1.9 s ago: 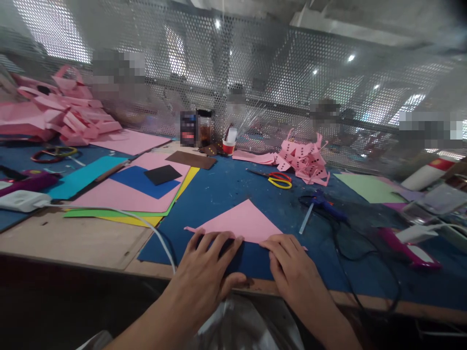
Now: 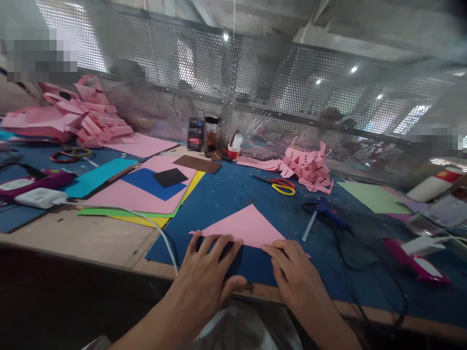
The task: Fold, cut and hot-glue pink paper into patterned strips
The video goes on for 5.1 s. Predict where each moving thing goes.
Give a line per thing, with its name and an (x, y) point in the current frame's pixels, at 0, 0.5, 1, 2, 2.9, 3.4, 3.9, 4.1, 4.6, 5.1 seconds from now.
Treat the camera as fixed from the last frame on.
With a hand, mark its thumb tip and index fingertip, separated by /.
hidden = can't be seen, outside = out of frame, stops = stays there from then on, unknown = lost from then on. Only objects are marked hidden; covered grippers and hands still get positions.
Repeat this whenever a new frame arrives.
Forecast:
left hand: (244, 276)/(244, 243) (246, 277)/(247, 244) (248, 277)/(248, 244) (231, 271)/(231, 240) (222, 239)/(225, 235) (223, 237)/(222, 237) (223, 234)/(219, 239) (221, 236)/(216, 242) (226, 241)/(222, 243) (225, 239)/(219, 241)
right hand: (278, 260)/(262, 249) (257, 260)/(251, 245) (256, 261)/(249, 243) (290, 261)/(282, 252) (286, 250)/(281, 251) (285, 250)/(282, 251) (286, 249)/(283, 254) (288, 253)/(285, 258) (289, 255)/(286, 259) (276, 256)/(275, 257)

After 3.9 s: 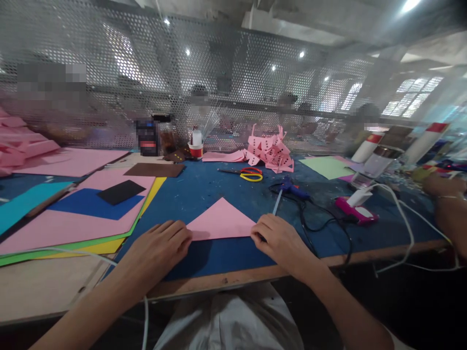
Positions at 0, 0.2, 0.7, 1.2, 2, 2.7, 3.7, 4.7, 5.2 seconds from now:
left hand: (189, 238)/(187, 244) (188, 241)/(186, 248) (192, 245)/(191, 247) (192, 242)/(189, 246) (190, 241)/(185, 242) (182, 243)/(177, 245) (179, 244)/(175, 247) (194, 269)/(197, 246) (211, 288)/(207, 245)
right hand: (255, 232)/(254, 238) (258, 236)/(255, 241) (258, 237)/(256, 242) (246, 242)/(246, 243) (250, 240)/(252, 241) (258, 237)/(257, 240) (263, 237)/(260, 240) (264, 248)/(252, 248) (250, 255)/(246, 246)

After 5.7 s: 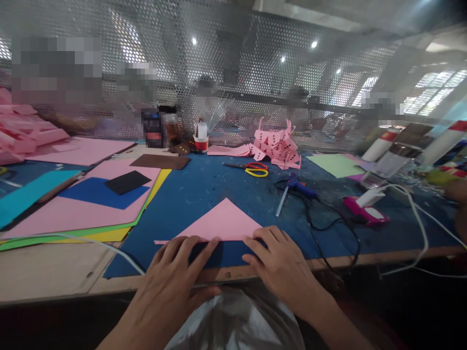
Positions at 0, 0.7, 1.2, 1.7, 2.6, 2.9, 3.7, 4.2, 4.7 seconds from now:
left hand: (216, 282)/(218, 240) (229, 283)/(226, 242) (223, 284)/(221, 241) (223, 285)/(220, 242) (193, 251)/(202, 241) (191, 241)/(198, 241) (193, 237)/(195, 245) (192, 234)/(192, 239) (187, 235)/(186, 237)
right hand: (248, 255)/(243, 242) (233, 263)/(230, 238) (240, 259)/(236, 241) (261, 247)/(257, 238) (262, 237)/(259, 239) (262, 237)/(259, 239) (262, 237)/(263, 241) (262, 234)/(263, 235) (264, 235)/(260, 236)

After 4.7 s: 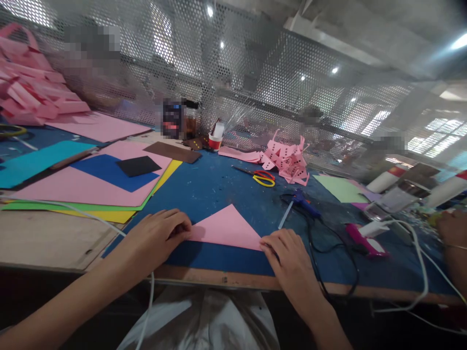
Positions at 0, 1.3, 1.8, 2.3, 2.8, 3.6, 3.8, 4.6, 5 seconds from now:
left hand: (190, 230)/(188, 232) (197, 236)/(198, 245) (198, 231)/(197, 237) (197, 230)/(202, 238) (203, 237)/(205, 240) (200, 234)/(202, 243) (202, 231)/(202, 240) (197, 235)/(203, 241) (210, 259)/(217, 238)

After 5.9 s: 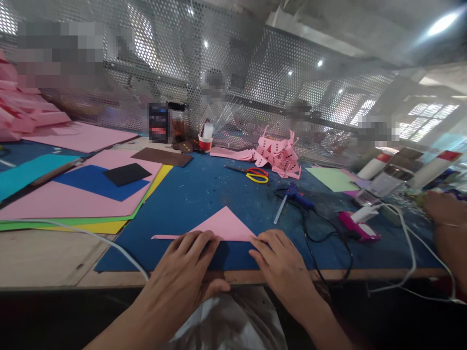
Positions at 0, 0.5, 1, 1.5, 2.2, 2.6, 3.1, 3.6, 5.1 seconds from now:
left hand: (231, 284)/(222, 242) (232, 286)/(225, 243) (227, 283)/(222, 243) (225, 289)/(219, 242) (216, 285)/(215, 242) (209, 280)/(207, 240) (189, 273)/(190, 238) (187, 279)/(190, 241) (224, 290)/(217, 240)
right hand: (254, 251)/(249, 239) (231, 263)/(234, 237) (228, 263)/(227, 241) (250, 257)/(246, 243) (266, 252)/(259, 241) (265, 253)/(258, 241) (266, 252)/(258, 241) (266, 252)/(259, 242) (252, 254)/(248, 243)

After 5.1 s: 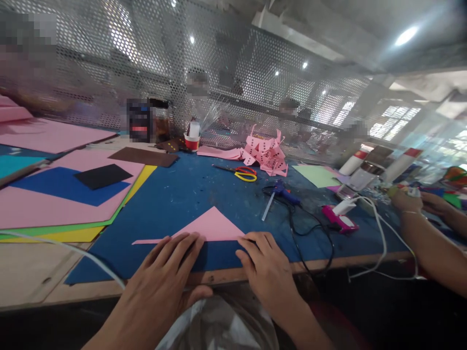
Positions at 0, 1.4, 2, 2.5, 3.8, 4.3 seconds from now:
pink folded paper triangle: (213, 227) (212, 226) (197, 214) (212, 159) (206, 183) (204, 184)
left hand: (212, 290)/(205, 241) (209, 292)/(206, 241) (197, 232)/(204, 225) (214, 182)/(209, 184) (197, 180)/(197, 185) (199, 180)/(199, 185)
right hand: (240, 252)/(236, 241) (228, 240)/(224, 241) (225, 219)/(222, 227) (216, 188)/(216, 197) (212, 187)/(213, 187) (212, 185)/(215, 188)

